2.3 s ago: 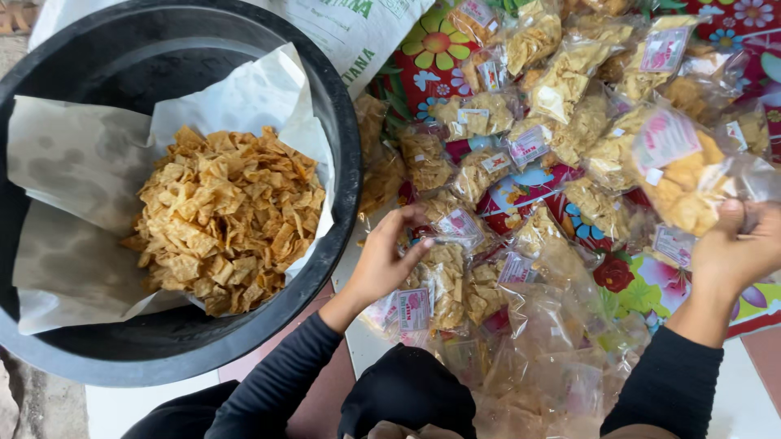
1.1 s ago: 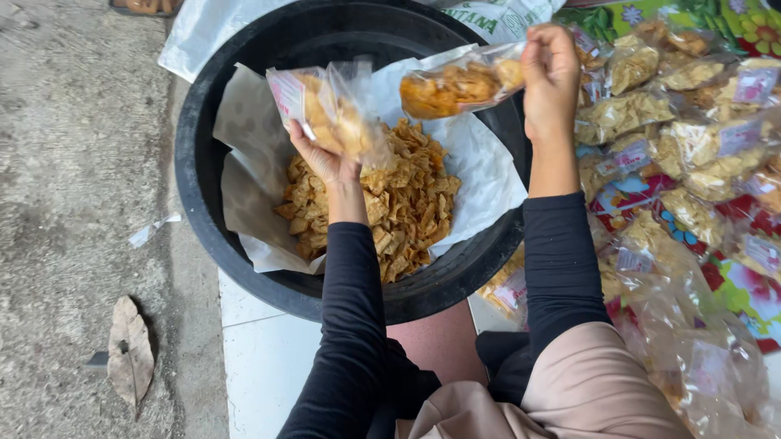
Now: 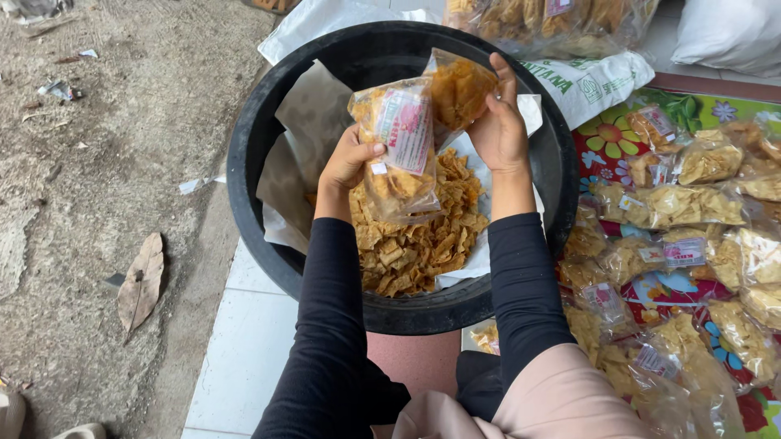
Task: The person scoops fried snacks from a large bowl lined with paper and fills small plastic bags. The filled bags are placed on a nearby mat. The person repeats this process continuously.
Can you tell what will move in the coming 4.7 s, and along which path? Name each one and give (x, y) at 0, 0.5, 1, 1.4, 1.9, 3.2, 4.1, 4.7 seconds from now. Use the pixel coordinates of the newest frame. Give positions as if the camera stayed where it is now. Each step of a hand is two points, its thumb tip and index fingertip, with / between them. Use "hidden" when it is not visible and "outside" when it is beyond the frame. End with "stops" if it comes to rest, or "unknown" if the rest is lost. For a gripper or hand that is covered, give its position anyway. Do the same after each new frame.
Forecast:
clear bag of pale yellow chips: (397, 149) (374, 150) (350, 156) (330, 215) (317, 208) (317, 208) (328, 211) (331, 215)
clear bag for orange chips, pink label: (459, 91) (445, 107) (433, 117) (443, 123) (445, 118) (473, 98) (674, 262) hidden
left hand: (382, 145)/(390, 122) (358, 146)/(368, 125) (342, 148)/(347, 143) (336, 182)/(278, 170) (385, 141)/(384, 128) (395, 124)/(394, 122) (339, 200)/(297, 200) (330, 196)/(329, 205)
right hand: (477, 106)/(483, 60) (476, 77)/(478, 75) (483, 82)/(481, 81) (492, 88)/(490, 88) (500, 86)/(494, 87) (532, 63)/(534, 63) (698, 234)/(701, 236) (670, 337)/(690, 326)

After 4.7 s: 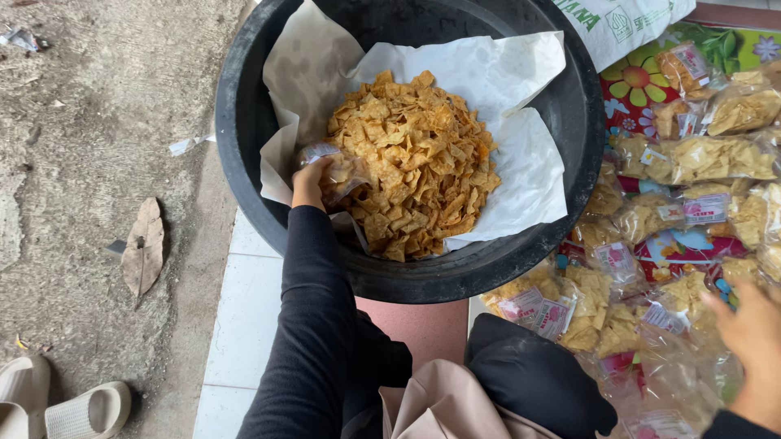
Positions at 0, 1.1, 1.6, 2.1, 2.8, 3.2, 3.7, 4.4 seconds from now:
clear bag of pale yellow chips: (332, 173) (515, 55) (635, 126) (610, 257) (665, 212) (568, 112) (672, 260) (506, 299)
left hand: (330, 152)/(329, 162) (434, 74)/(499, 61) (541, 160)/(523, 85) (568, 267)/(576, 294) (563, 214)/(613, 145) (523, 133)/(512, 50) (551, 180)/(555, 98) (502, 142)/(498, 89)
right hand: (683, 294)/(705, 282) (682, 69)/(667, 57) (744, 132)/(755, 133) (656, 394)/(667, 348) outside (677, 35)/(662, 2) (725, 264)/(706, 246) (528, 279)/(520, 279)

